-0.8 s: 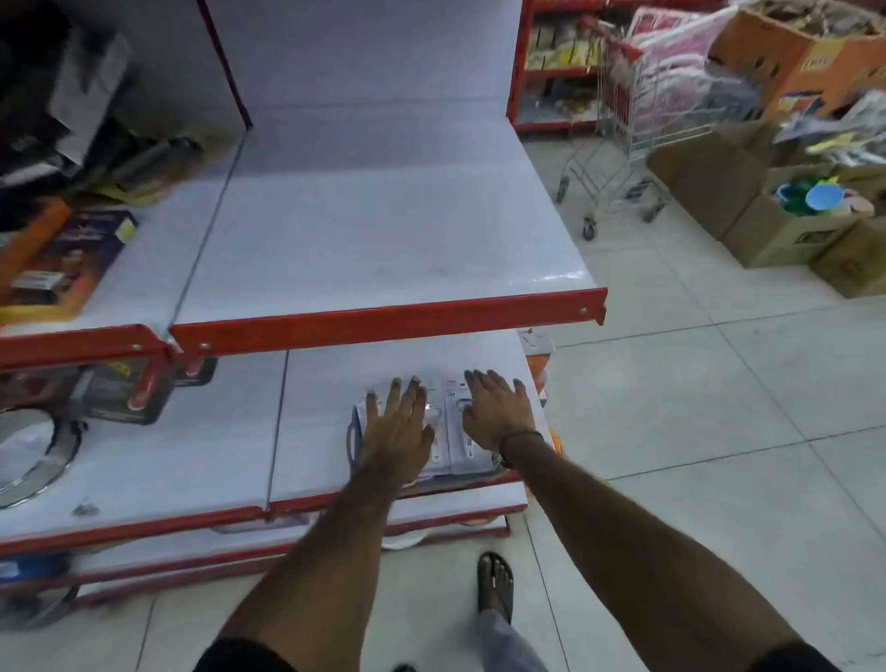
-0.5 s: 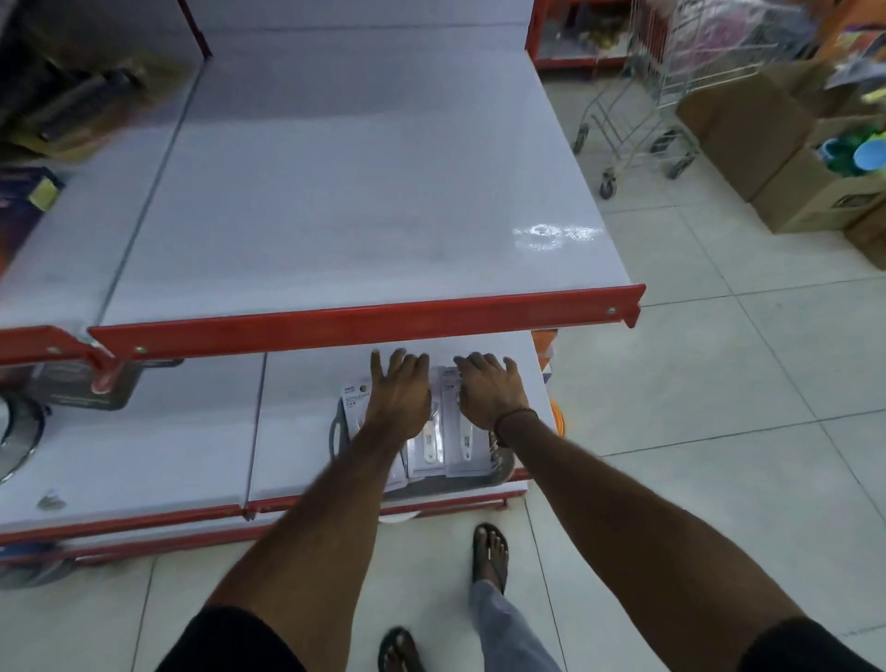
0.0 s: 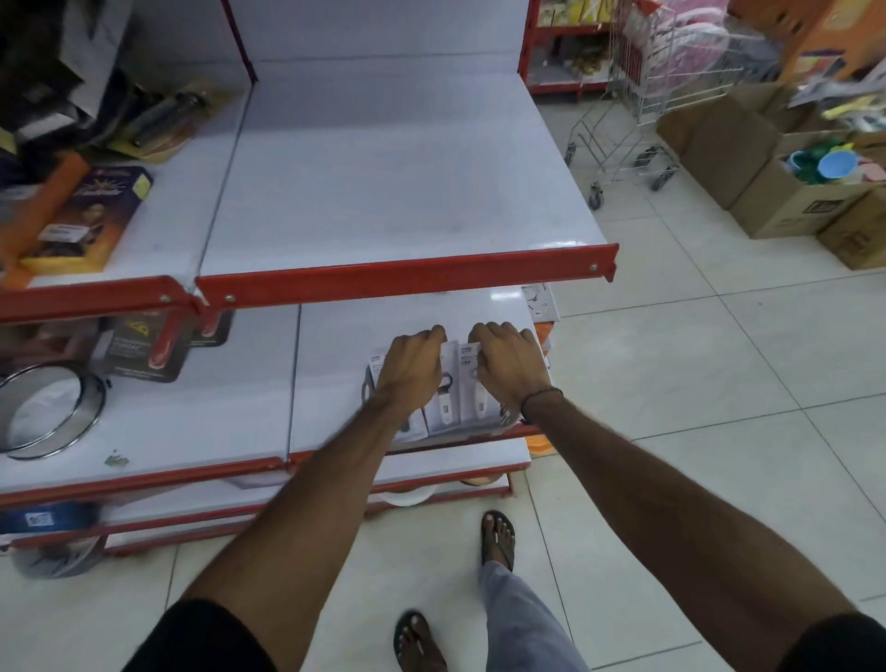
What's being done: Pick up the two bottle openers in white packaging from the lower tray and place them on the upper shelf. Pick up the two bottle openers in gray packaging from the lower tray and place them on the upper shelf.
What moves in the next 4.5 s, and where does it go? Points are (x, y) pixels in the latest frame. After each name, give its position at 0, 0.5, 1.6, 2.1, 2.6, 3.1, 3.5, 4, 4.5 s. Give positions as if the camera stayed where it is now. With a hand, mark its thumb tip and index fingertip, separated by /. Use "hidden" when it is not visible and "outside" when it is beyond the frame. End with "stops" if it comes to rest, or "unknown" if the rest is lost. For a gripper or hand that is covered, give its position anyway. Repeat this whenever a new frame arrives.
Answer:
white bottle opener on card: (444, 394) (339, 306) (318, 231) stops
white bottle opener on card: (478, 387) (430, 304) (374, 223) (373, 227) (373, 227) (373, 227) (373, 227) hidden hidden
dark gray bottle opener on card: (386, 394) (386, 394) (386, 394) (386, 394) (386, 394) (401, 402) (401, 396) (404, 303) (420, 163)
dark gray bottle opener on card: hidden (425, 394) (425, 394) (425, 394) (425, 394) (425, 394) (436, 385) (495, 308) (510, 156)
left hand: (439, 357)/(438, 341) (310, 232)/(321, 195) (301, 188)/(313, 171) (321, 265)/(329, 242) (395, 386)/(370, 350) (399, 381)/(386, 350) (391, 363)/(398, 351) (387, 218)/(407, 200) (390, 92)/(416, 85)
right hand: (482, 349)/(476, 339) (432, 220)/(416, 206) (370, 171)/(362, 161) (411, 244)/(399, 240) (433, 371)/(425, 339) (426, 354)/(414, 335) (445, 346)/(435, 336) (509, 232)/(491, 222) (528, 67)/(505, 66)

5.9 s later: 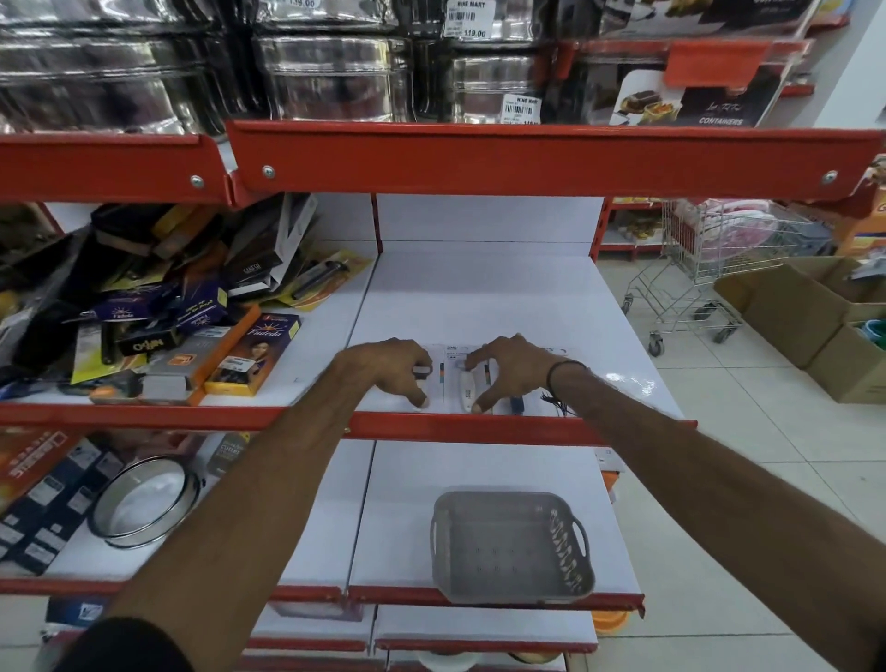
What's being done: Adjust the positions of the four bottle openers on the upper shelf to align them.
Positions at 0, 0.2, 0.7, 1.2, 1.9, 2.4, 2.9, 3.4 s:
white bottle opener on card: (417, 380) (421, 376) (436, 371) stops
left hand: (428, 402)/(428, 360) (432, 398)/(427, 363) (480, 400)/(476, 361) (478, 402)/(475, 361) (479, 403)/(475, 363) (512, 386)/(498, 354) (523, 404)/(508, 368) (523, 405)/(506, 370)
right hand: (471, 412)/(467, 370) (472, 412)/(466, 366) (520, 409)/(511, 363) (518, 406)/(509, 362) (515, 405)/(511, 364) (545, 396)/(539, 343) (581, 407)/(564, 359) (583, 406)/(560, 360)

